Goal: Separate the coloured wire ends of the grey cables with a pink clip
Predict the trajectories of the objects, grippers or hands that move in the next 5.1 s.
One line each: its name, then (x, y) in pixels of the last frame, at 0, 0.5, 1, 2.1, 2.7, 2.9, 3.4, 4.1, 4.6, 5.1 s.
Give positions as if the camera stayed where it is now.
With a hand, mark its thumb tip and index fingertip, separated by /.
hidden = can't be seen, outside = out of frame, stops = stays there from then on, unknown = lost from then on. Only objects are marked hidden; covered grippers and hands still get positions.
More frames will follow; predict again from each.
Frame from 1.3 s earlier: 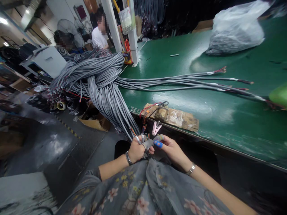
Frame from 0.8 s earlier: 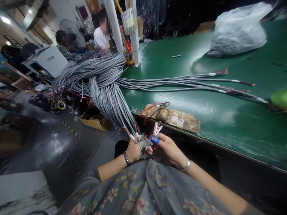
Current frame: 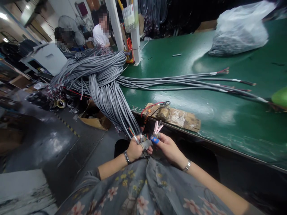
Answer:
left hand: (154, 140)/(151, 146) (149, 136)/(147, 141) (148, 136)/(147, 142) (154, 137)/(152, 142) (155, 140)/(152, 145) (154, 142)/(153, 146) (155, 138)/(153, 142) (155, 137)/(152, 142) (153, 140)/(151, 144) (152, 137)/(151, 142)
right hand: (151, 138)/(154, 141) (152, 137)/(153, 140) (151, 139)/(153, 142) (161, 121)/(152, 126) (166, 121)/(154, 125) (160, 122)/(154, 126) (162, 124)/(156, 131) unknown

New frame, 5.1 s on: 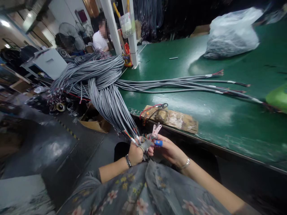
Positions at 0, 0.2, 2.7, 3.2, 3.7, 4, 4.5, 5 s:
left hand: (151, 140)/(150, 144) (151, 141)/(150, 147) (157, 141)/(152, 146) (145, 140)/(145, 143) (148, 142)/(149, 147) (152, 144)/(148, 150) (151, 143)/(149, 149) (149, 143)/(149, 150)
right hand: (154, 142)/(149, 140) (152, 142)/(150, 140) (161, 126)/(148, 129) (154, 140)/(151, 140) (149, 140)/(148, 141) (149, 141)/(149, 144) stops

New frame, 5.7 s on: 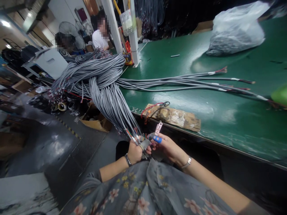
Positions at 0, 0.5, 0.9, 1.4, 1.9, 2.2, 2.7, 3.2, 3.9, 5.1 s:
left hand: (150, 139)/(147, 145) (150, 138)/(147, 145) (154, 142)/(150, 148) (149, 139)/(147, 145) (150, 140)/(148, 146) (151, 139)/(148, 146) (158, 138)/(153, 144) (156, 137)/(151, 143) (157, 143)/(152, 150) (153, 141)/(151, 147)
right hand: (152, 138)/(150, 139) (149, 140)/(153, 141) (150, 136)/(152, 138) (153, 135)/(152, 133) (152, 138)/(152, 132) (152, 139)/(152, 133) (161, 126)/(160, 133) unknown

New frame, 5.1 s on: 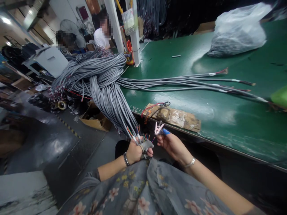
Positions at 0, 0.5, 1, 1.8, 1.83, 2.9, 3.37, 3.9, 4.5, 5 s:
left hand: (153, 141)/(151, 146) (158, 138)/(155, 143) (158, 140)/(155, 145) (156, 143)/(153, 149) (154, 141)/(152, 148) (155, 136)/(153, 142) (156, 135)/(153, 140) (152, 138)/(150, 142) (154, 134)/(151, 140) (150, 138)/(149, 143)

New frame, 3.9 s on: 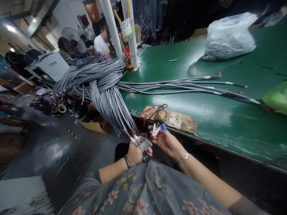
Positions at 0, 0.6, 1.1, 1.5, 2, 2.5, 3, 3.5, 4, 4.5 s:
grey cables with coloured wire ends: (138, 142) (140, 140) (137, 143) (144, 147) (159, 157) (143, 155) (153, 147) (150, 144) (143, 150) (145, 151)
left hand: (150, 140)/(149, 145) (152, 136)/(149, 142) (149, 140)/(148, 146) (157, 146)/(158, 149) (156, 162)/(159, 152) (138, 158)/(137, 144) (155, 155)/(155, 142) (152, 154)/(152, 146) (141, 146)/(143, 143) (147, 143)/(149, 139)
right hand: (160, 124)/(152, 131) (156, 124)/(153, 128) (161, 128)/(156, 131) (161, 141)/(158, 140) (156, 161)/(153, 161) (160, 153)/(156, 151) (155, 152)/(154, 149) (149, 150)/(151, 153) (156, 146)/(155, 144) (153, 147)/(151, 147)

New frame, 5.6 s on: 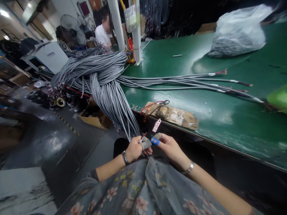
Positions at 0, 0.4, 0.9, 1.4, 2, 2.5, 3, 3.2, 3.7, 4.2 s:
left hand: (155, 141)/(150, 148) (151, 138)/(148, 144) (148, 136)/(145, 142) (152, 139)/(147, 146) (149, 138)/(146, 145) (147, 137)/(144, 142) (149, 139)/(145, 145) (150, 139)/(145, 145) (149, 138)/(144, 144) (152, 146)/(147, 150)
right hand: (151, 140)/(154, 142) (151, 139)/(154, 143) (150, 143)/(153, 146) (148, 138)/(150, 140) (149, 139)/(151, 140) (149, 138)/(152, 142) (151, 139)/(152, 141) (154, 135)/(154, 139) (150, 140)/(153, 143) (148, 139)/(149, 134)

